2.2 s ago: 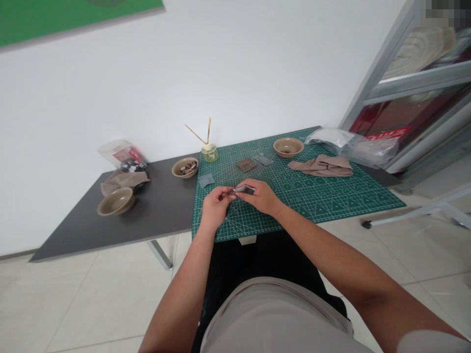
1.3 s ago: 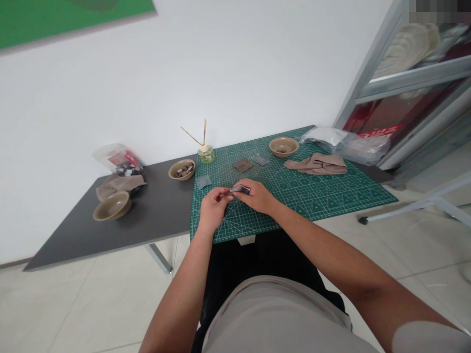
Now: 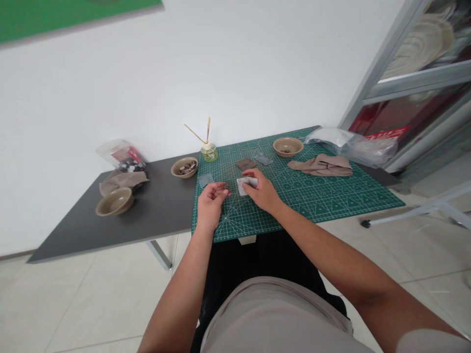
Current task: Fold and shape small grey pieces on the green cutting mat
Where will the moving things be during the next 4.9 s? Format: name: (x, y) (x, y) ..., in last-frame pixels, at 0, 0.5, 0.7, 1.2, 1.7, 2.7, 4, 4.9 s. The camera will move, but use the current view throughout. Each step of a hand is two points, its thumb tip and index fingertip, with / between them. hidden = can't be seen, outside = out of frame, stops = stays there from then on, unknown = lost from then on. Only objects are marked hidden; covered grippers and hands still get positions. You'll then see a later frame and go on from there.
folded light grey sandpaper piece: (245, 185) (245, 188) (238, 192) stops
left hand: (228, 191)/(224, 186) (229, 191)/(224, 189) (229, 192)/(224, 189) (232, 195)/(229, 190) (231, 196)/(233, 193) (235, 201)/(236, 195) stops
right hand: (244, 185)/(241, 177) (248, 185)/(245, 176) (242, 187)/(240, 177) (236, 193)/(231, 190) (237, 193)/(236, 189) (239, 196)/(242, 199) stops

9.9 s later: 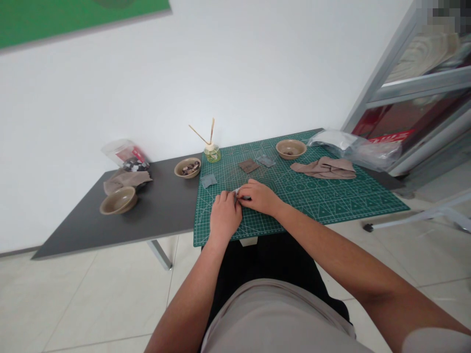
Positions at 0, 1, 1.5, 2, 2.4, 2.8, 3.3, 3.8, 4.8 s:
right hand: (239, 201)/(240, 202) (240, 201)/(243, 201) (241, 195)/(244, 196) (240, 199)/(243, 200) (240, 200)/(240, 201) (240, 200)/(241, 202) (239, 199)/(241, 201) (239, 199)/(240, 201) (237, 197)/(234, 186)

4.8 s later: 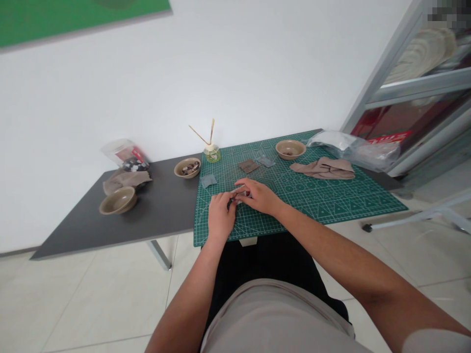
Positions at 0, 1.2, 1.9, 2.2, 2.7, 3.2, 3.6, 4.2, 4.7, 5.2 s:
folded light grey sandpaper piece: (238, 191) (243, 184) (242, 187) (241, 188) (232, 196) (228, 191) (228, 192) (230, 187) stops
small dark brown workpiece: (231, 201) (221, 201) (224, 202) (224, 201) (223, 203) (221, 202) (222, 203) (224, 194) stops
left hand: (235, 201)/(236, 198) (226, 198)/(226, 195) (230, 199)/(230, 199) (231, 197)/(231, 196) (230, 200)/(228, 205) (229, 198)/(228, 203) (229, 198)/(228, 202) (231, 193)/(229, 195) stops
right hand: (237, 197)/(234, 186) (243, 189)/(244, 185) (242, 190)/(240, 189) (242, 190)/(240, 189) (237, 202)/(225, 196) (238, 201)/(222, 195) (238, 200)/(222, 193) (238, 197)/(224, 187) stops

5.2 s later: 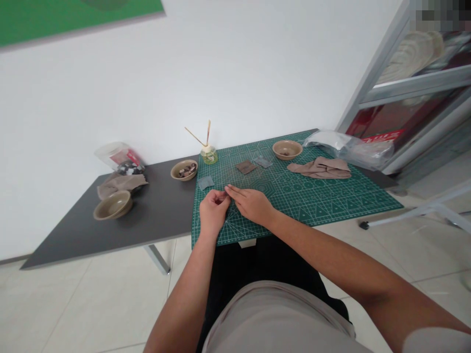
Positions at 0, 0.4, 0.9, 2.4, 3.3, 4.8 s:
right hand: (236, 200)/(224, 190) (237, 200)/(224, 189) (240, 195)/(230, 182) (236, 199)/(225, 188) (237, 201)/(222, 192) (238, 200)/(226, 190)

